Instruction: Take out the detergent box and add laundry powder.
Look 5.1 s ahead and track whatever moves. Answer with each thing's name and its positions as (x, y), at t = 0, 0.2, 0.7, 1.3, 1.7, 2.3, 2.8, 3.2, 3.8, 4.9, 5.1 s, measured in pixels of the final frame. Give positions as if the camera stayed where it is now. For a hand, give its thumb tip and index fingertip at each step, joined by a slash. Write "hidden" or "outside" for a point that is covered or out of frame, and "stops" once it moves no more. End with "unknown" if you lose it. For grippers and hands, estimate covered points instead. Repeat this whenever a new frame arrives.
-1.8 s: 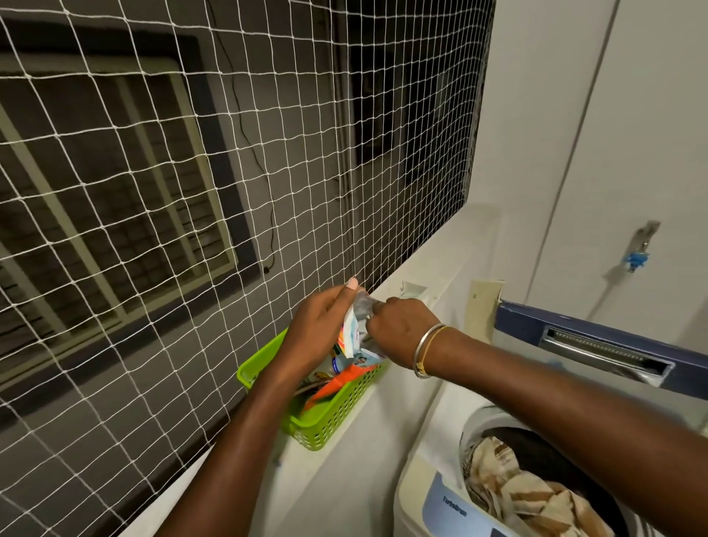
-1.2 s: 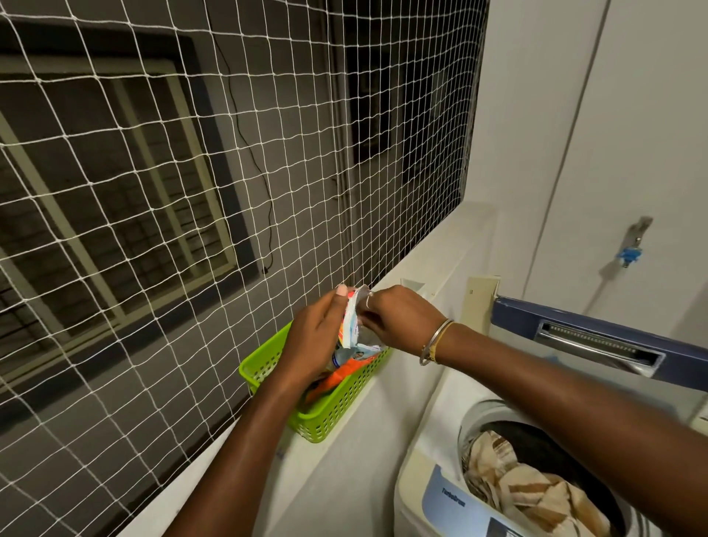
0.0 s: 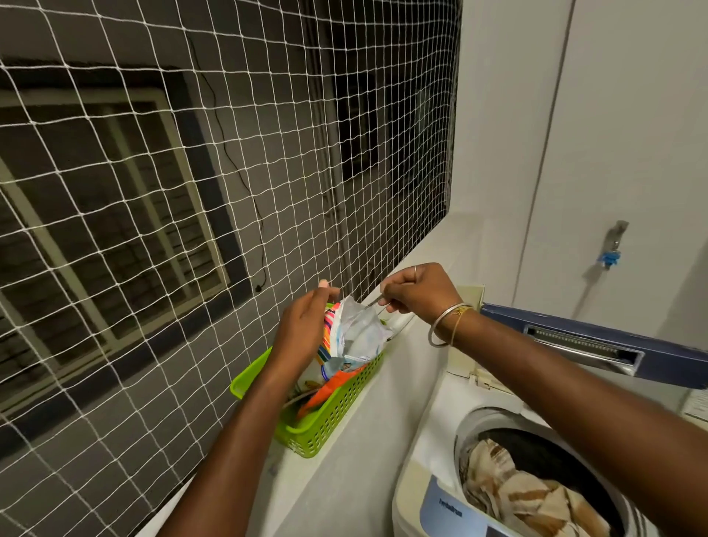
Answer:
small metal spoon: (372, 304) (378, 306) (375, 309) (372, 313) (369, 316) (389, 293) (405, 277) (402, 287) (410, 287) hidden hidden
left hand: (324, 280)/(344, 293) (329, 276)/(347, 290) (336, 274)/(355, 289) (326, 282)/(348, 296) (325, 274)/(347, 291) (340, 250)/(356, 270) (347, 250)/(364, 274) (333, 257)/(353, 279) (336, 259)/(356, 283) (342, 262)/(361, 287) (332, 269)/(353, 294)
right hand: (389, 289)/(384, 290) (403, 286)/(398, 288) (353, 314)/(360, 320) (347, 326)/(359, 342) (376, 300)/(381, 312) (407, 264)/(411, 274) (419, 254)/(422, 263) (411, 269)/(417, 277) (419, 270)/(419, 272) (370, 309)/(369, 319) (342, 336)/(346, 337)

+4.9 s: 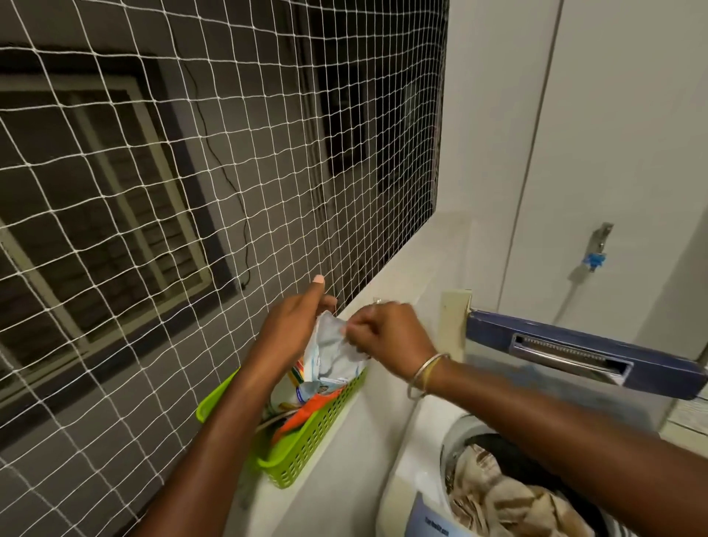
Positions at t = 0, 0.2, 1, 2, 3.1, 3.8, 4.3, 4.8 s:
small metal spoon: hidden hidden (361, 326) (373, 307) (362, 327) (396, 290) (392, 306) (396, 296)
left hand: (318, 275)/(341, 302) (307, 283)/(332, 309) (314, 270)/(336, 297) (318, 256)/(340, 281) (317, 257)/(338, 281) (314, 267)/(335, 288) (307, 276)/(333, 299) (303, 277)/(331, 300)
right hand: (351, 326)/(349, 336) (319, 356)/(325, 356) (370, 305)/(375, 316) (393, 276)/(396, 285) (379, 301)/(382, 310) (409, 265)/(410, 276) (399, 281)/(403, 286) (406, 275)/(405, 276)

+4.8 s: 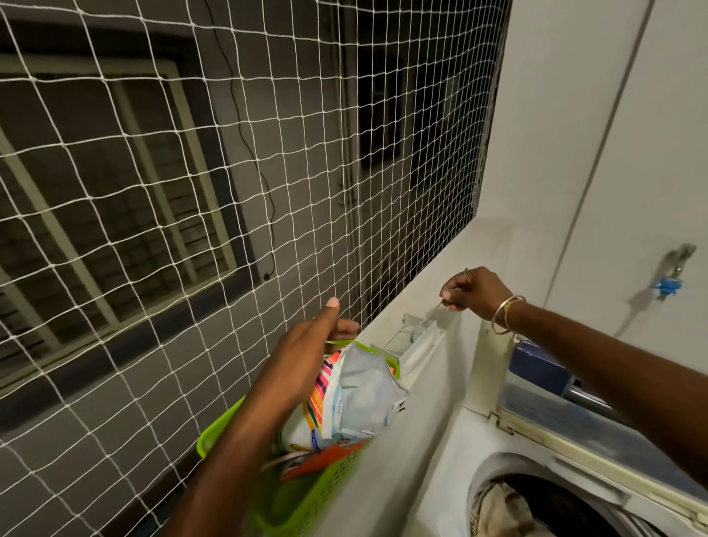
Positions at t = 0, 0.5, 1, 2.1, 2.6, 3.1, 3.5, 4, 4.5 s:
small metal spoon: (430, 314) (432, 313) hidden hidden (356, 405) (356, 405) (356, 405) (356, 405) hidden
white detergent box: (410, 342) (410, 342) (410, 342) hidden (416, 344) (412, 345) (458, 362) (545, 438) (591, 514)
left hand: (329, 300)/(360, 328) (330, 299)/(358, 329) (344, 305)/(368, 334) (461, 317)/(445, 299) (436, 363)/(388, 355) (426, 361)/(392, 352) (452, 382)/(428, 362) (509, 439)/(506, 425) (564, 493)/(551, 479)
right hand: (446, 295)/(444, 297) (455, 282)/(452, 292) (369, 383)/(368, 382) (473, 305)/(462, 317) (435, 318)/(437, 315) (441, 328)/(441, 323) (493, 364)/(496, 359) (595, 464)/(596, 458) outside/(638, 532)

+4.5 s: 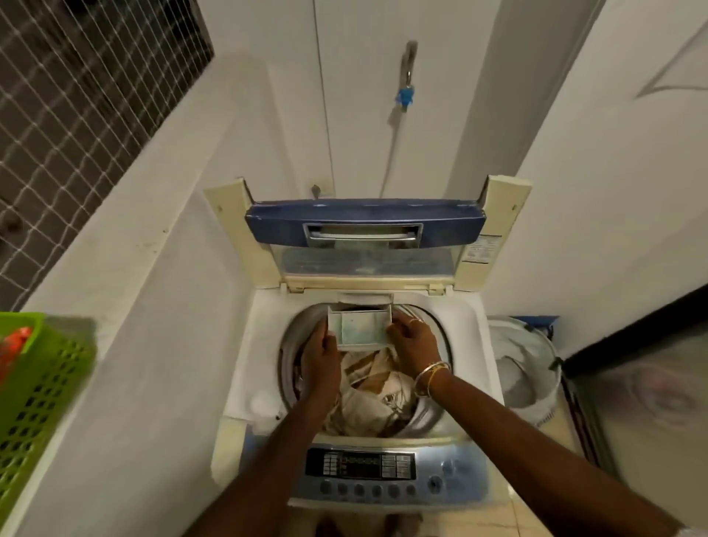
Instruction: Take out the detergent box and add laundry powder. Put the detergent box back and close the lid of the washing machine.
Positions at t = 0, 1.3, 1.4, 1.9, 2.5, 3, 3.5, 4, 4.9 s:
white detergent box: (360, 328) (364, 307) (364, 307) (363, 309) (363, 308) (363, 306) (363, 302) (364, 302) (367, 298)
left hand: (331, 328)/(327, 318) (341, 305)/(344, 308) (341, 304)/(345, 309) (338, 305)/(343, 307) (340, 303)/(346, 312) (339, 299)/(345, 306) (341, 294)/(341, 300) (335, 300)/(345, 303) (327, 292)/(348, 300)
right hand: (391, 326)/(384, 326) (391, 305)/(385, 314) (391, 304)/(385, 313) (390, 307)/(385, 307) (392, 306)/(385, 314) (391, 299)/(386, 311) (389, 296)/(390, 306) (398, 301)/(385, 306) (413, 300)/(383, 304)

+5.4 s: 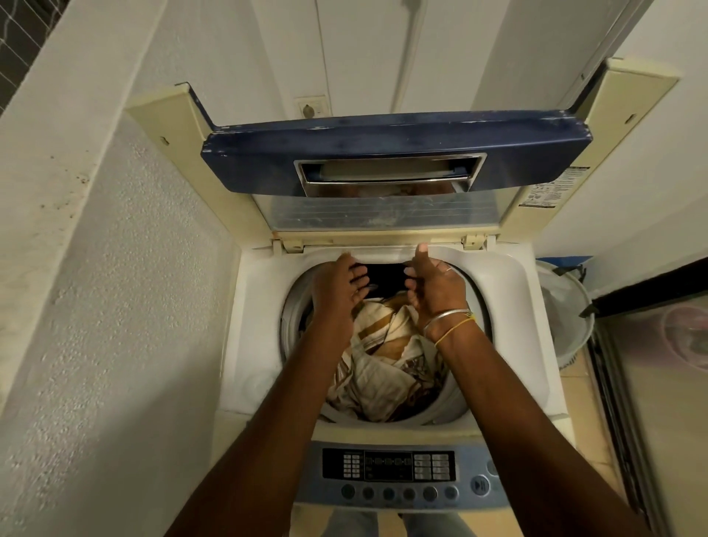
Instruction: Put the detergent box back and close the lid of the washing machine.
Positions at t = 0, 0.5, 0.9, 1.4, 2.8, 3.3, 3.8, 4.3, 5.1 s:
left hand: (348, 255)/(360, 267) (358, 340)/(354, 319) (355, 349)/(351, 325) (367, 376)/(352, 328) (560, 387)/(539, 328) (622, 361)/(618, 321) (586, 364)/(556, 312) (424, 382)/(401, 323) (394, 394)/(381, 354)
right hand: (417, 252)/(409, 268) (392, 327)/(404, 314) (399, 338)/(408, 324) (410, 370)/(435, 320) (558, 397)/(590, 348) (635, 377)/(660, 339) (585, 374)/(615, 329) (431, 379)/(463, 318) (433, 399)/(440, 346)

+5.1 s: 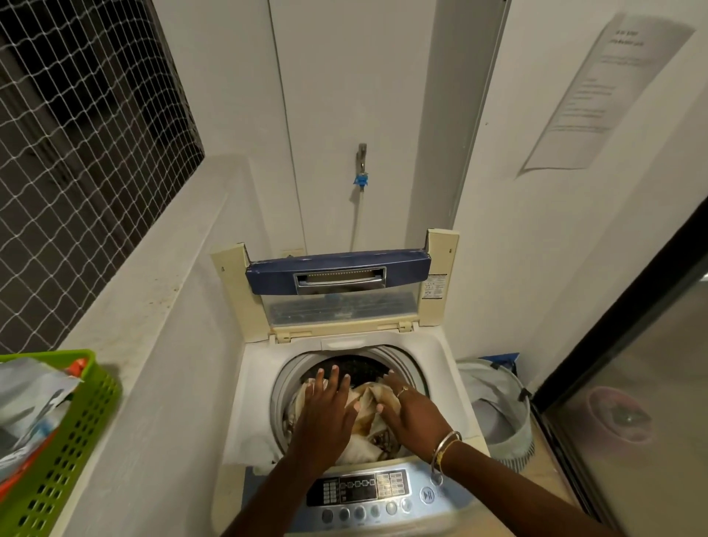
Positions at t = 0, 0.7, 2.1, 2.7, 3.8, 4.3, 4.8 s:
blue and cream washing machine lid: (341, 286) (341, 286) (341, 284) (341, 286) (346, 343) (347, 370) (347, 375)
left hand: (354, 411)/(346, 393) (319, 416)/(318, 390) (325, 310)/(329, 278) (332, 297)/(329, 288) (338, 364)/(336, 373) (339, 420)/(336, 428) (341, 449)/(338, 444)
right hand: (377, 404)/(380, 376) (390, 408)/(383, 378) (348, 312)/(347, 285) (347, 301)/(349, 291) (352, 356)/(358, 360) (367, 418)/(373, 418) (369, 446)/(376, 431)

